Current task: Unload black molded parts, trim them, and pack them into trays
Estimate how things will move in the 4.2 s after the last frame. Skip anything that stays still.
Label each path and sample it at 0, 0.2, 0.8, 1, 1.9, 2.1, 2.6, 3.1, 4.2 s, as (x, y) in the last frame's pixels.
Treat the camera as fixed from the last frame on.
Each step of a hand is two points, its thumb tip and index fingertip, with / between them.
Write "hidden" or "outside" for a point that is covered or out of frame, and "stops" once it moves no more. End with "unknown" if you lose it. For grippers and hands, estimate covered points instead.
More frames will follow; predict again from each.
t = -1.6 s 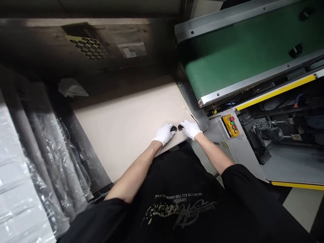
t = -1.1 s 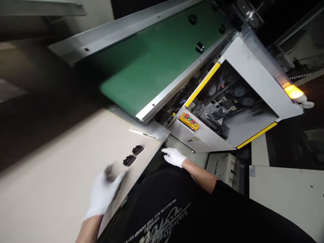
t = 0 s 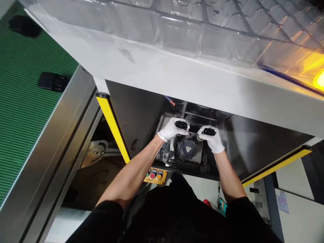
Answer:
black molded part: outside outside outside outside outside outside outside (107, 242) hidden
black molded part: (181, 124) (181, 124) (182, 124) (179, 124) outside outside outside hidden hidden
black molded part: (209, 132) (208, 131) (211, 130) (209, 127) outside outside stops
left hand: (190, 134)/(187, 129) (191, 134)/(188, 129) (190, 132)/(188, 127) (192, 136)/(189, 128) outside outside outside (113, 229)/(112, 227) (193, 126)/(188, 125)
right hand: (198, 135)/(201, 133) (198, 135)/(200, 133) (202, 132)/(203, 130) (199, 130)/(201, 127) outside outside outside unknown

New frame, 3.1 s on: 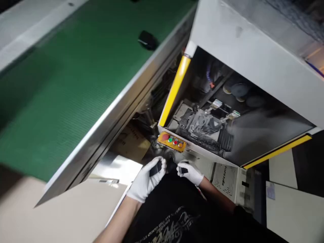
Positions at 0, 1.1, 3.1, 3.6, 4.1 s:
black air blow gun: hidden hidden hidden (143, 182) (129, 238)
left hand: (159, 161)/(159, 159) (227, 105)/(221, 105) outside outside outside

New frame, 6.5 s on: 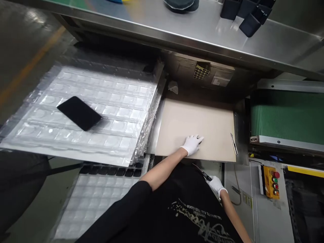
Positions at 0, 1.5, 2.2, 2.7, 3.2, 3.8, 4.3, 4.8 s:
black molded part: hidden (145, 183) (134, 183) stops
black air blow gun: (207, 176) (194, 183) (212, 180) hidden hidden hidden hidden hidden
stack of clear plastic trays: (91, 111) (91, 111) (91, 111) (91, 111) (91, 111) (75, 112) (71, 109) (67, 110)
left hand: (200, 147)/(204, 139) (149, 185)/(148, 180) (132, 184)/(133, 182) (121, 186)/(119, 187) (96, 159)/(95, 161) (100, 154)/(99, 162) (101, 155)/(103, 162) (96, 157)/(102, 164)
right hand: (203, 177)/(206, 177) (194, 188)/(196, 186) (206, 180)/(212, 176) unknown

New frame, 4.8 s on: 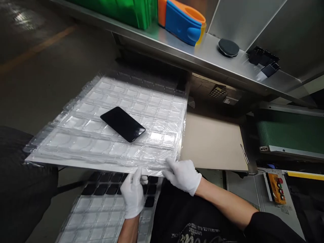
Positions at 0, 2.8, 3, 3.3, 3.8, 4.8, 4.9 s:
black molded part: hidden outside outside outside (290, 158) (261, 147) (261, 145)
black molded part: hidden hidden hidden outside (297, 162) (272, 151) (270, 146)
stack of clear plastic trays: (119, 122) hidden hidden hidden (152, 127) stops
left hand: (139, 169)/(141, 177) outside outside outside (299, 165)/(287, 152) (266, 152)/(266, 140) (263, 150)/(268, 137)
right hand: (165, 172)/(167, 166) (294, 186)/(288, 180) (292, 196)/(286, 188) outside (296, 165)/(294, 156) (264, 153)/(275, 139) (262, 150)/(275, 134)

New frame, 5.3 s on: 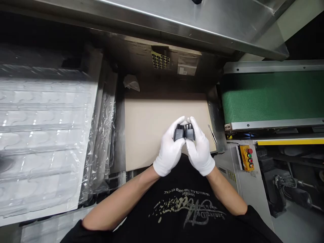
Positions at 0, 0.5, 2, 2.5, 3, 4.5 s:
black molded part: (179, 133) (181, 141) (173, 151) (167, 151) (166, 151) (165, 146)
black molded part: (189, 132) (202, 140) (195, 153) (196, 155) (193, 154) (194, 144)
left hand: (183, 141)/(185, 119) (187, 148)/(183, 123) (185, 156)/(170, 128) (177, 159)/(167, 125) (175, 158)/(165, 127) (179, 150)/(156, 124)
right hand: (187, 139)/(187, 118) (191, 146)/(200, 125) (188, 152)/(196, 129) (191, 156)/(194, 134) (189, 156)/(191, 134) (183, 151)/(192, 130)

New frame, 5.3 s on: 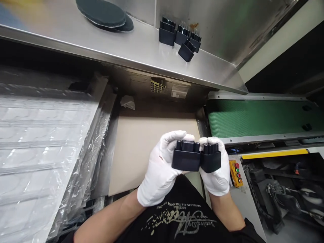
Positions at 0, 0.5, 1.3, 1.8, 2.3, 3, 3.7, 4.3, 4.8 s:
black molded part: (186, 156) (179, 151) (177, 150) (165, 156) (167, 166) (165, 170) (172, 167) stops
black molded part: (211, 158) (201, 154) (197, 148) (188, 154) (188, 162) (191, 161) (190, 156) (197, 152) (193, 154)
left hand: (199, 164)/(183, 135) (192, 154)/(179, 135) (180, 149)/(180, 137) (177, 158)/(177, 147) (179, 172)/(180, 160) (176, 171)/(180, 163) (183, 170)/(182, 163) (186, 172)/(186, 164) (180, 166)/(182, 159)
right hand: (211, 169)/(207, 143) (193, 155)/(198, 140) (195, 148)/(192, 134) (188, 156)/(183, 145) (180, 167)/(179, 162) (185, 166)/(183, 157) (190, 155)/(190, 151) (194, 148)/(196, 150) (193, 153)/(195, 150)

